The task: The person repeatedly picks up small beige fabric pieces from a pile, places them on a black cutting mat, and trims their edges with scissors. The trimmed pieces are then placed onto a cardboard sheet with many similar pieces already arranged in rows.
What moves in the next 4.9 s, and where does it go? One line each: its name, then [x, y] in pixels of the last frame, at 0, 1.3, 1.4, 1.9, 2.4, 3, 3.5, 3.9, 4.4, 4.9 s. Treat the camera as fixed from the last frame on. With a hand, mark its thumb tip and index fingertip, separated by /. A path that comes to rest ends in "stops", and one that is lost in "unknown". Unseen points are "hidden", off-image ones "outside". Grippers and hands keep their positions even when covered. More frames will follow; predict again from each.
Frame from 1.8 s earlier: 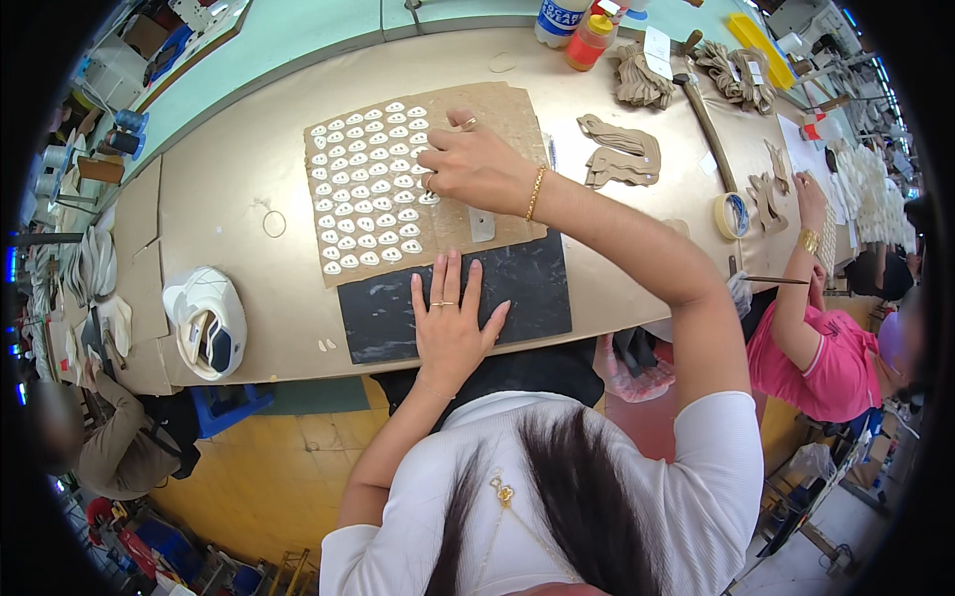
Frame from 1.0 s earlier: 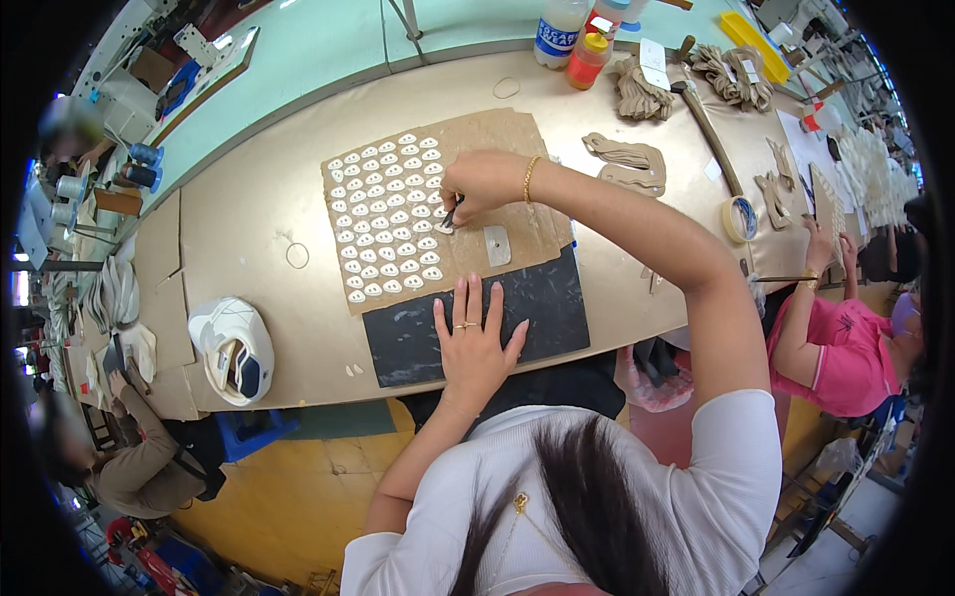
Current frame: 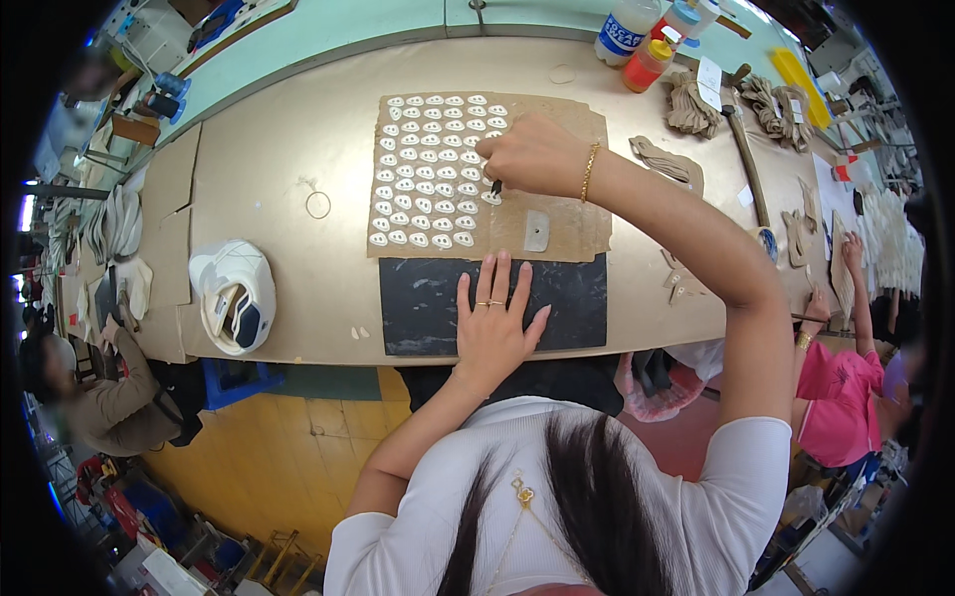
small dark snips: [495, 186] [535, 230] [548, 242] hidden hidden [664, 179] [666, 180] [657, 197] [571, 271] [570, 270]
small white two-holed patch: [491, 197] [531, 244] [544, 256] hidden hidden [540, 276] stops
curved beige fabric piece: hidden hidden hidden hidden hidden hidden hidden [644, 193] [549, 283] [551, 284]
left hand: [540, 311]/[525, 267] [546, 304]/[529, 260] [548, 301]/[530, 257] [508, 282]/[509, 258] [535, 306]/[537, 282] [524, 300]/[528, 276] [513, 311]/[515, 281] [512, 310]/[516, 282] [518, 316]/[528, 296] [520, 314]/[530, 286]
right hand: [508, 180]/[510, 172] [546, 235]/[551, 220] [560, 247]/[564, 233] [553, 271]/[556, 269] [543, 272]/[543, 269] [659, 183]/[661, 173] [659, 182]/[661, 174] [647, 199]/[648, 193] [550, 277]/[560, 274] [549, 275]/[562, 275]

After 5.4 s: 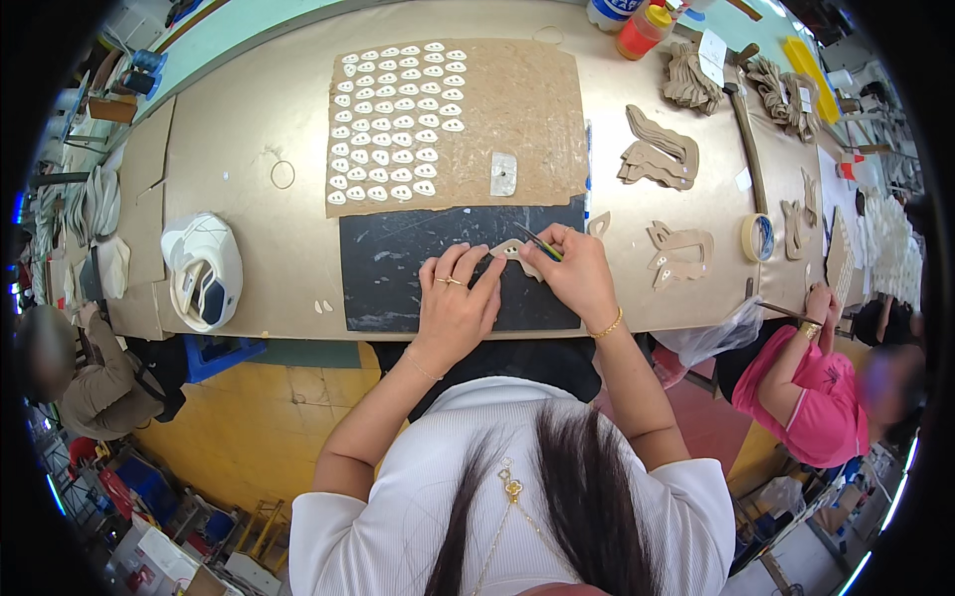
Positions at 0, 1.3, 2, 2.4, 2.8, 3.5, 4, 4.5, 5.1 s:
small dark snips: [542, 244] [540, 234] [537, 224] [537, 225] [538, 224] [614, 219] [574, 232] [600, 319] [671, 266]
curved beige fabric piece: [524, 259] [528, 260] [532, 260] [534, 261] [535, 260] [549, 262] [547, 263] [556, 316] [687, 253]
left hand: [492, 286]/[500, 259] [496, 289]/[506, 253] [503, 293]/[512, 254] [506, 296]/[514, 263] [499, 296]/[514, 265] [501, 292]/[519, 260] [512, 280]/[516, 246] [529, 319]/[541, 289] [488, 288]/[488, 249]
right hand: [521, 248]/[538, 250] [529, 249]/[544, 246] [523, 245]/[544, 232] [523, 246]/[545, 233] [520, 243]/[544, 231] [583, 220]/[587, 212] [562, 247]/[579, 229] [584, 335]/[572, 317] [661, 269]/[665, 264]

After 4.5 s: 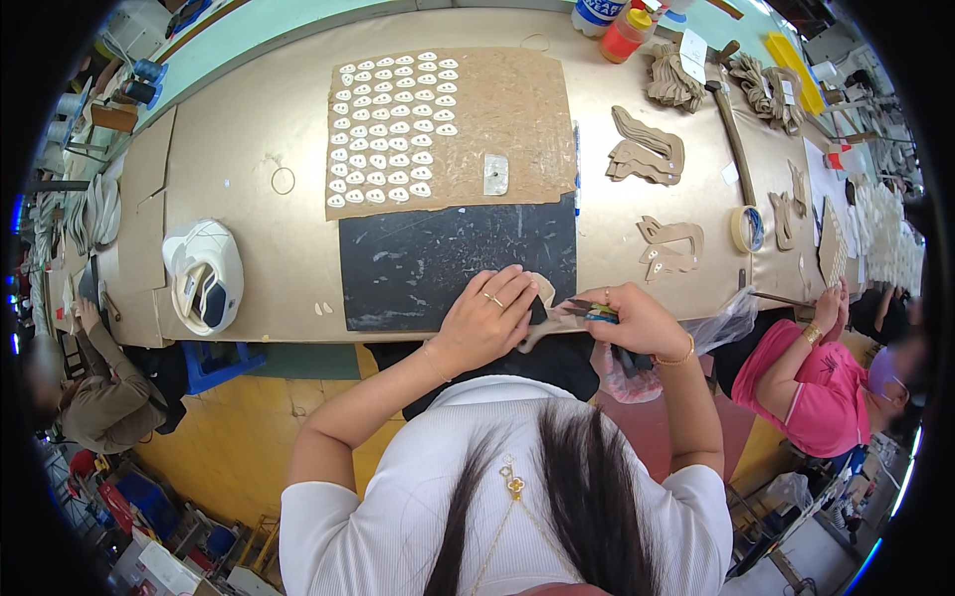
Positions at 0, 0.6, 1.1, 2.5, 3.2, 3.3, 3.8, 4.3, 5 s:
small dark snips: [592, 311] [660, 256] [714, 246] hidden [462, 132] [456, 130] [452, 145] [468, 168] [580, 145]
curved beige fabric piece: [549, 310] [675, 241] [675, 254] [661, 248] stops
small white two-holed patch: [445, 130] [445, 130] [445, 130] [445, 130] [445, 130] [445, 130] [442, 156] [462, 184] [484, 220]
left hand: [523, 316]/[534, 286] [482, 287]/[481, 248] [480, 286]/[481, 249] [500, 262]/[471, 217] stops
right hand: [578, 328]/[565, 311] [649, 258]/[653, 255] [694, 242]/[696, 258] [456, 121]/[458, 121] [472, 134]/[468, 127] [468, 132]/[466, 125] [463, 138]/[464, 133] [479, 162]/[479, 158] [502, 241]/[509, 240]

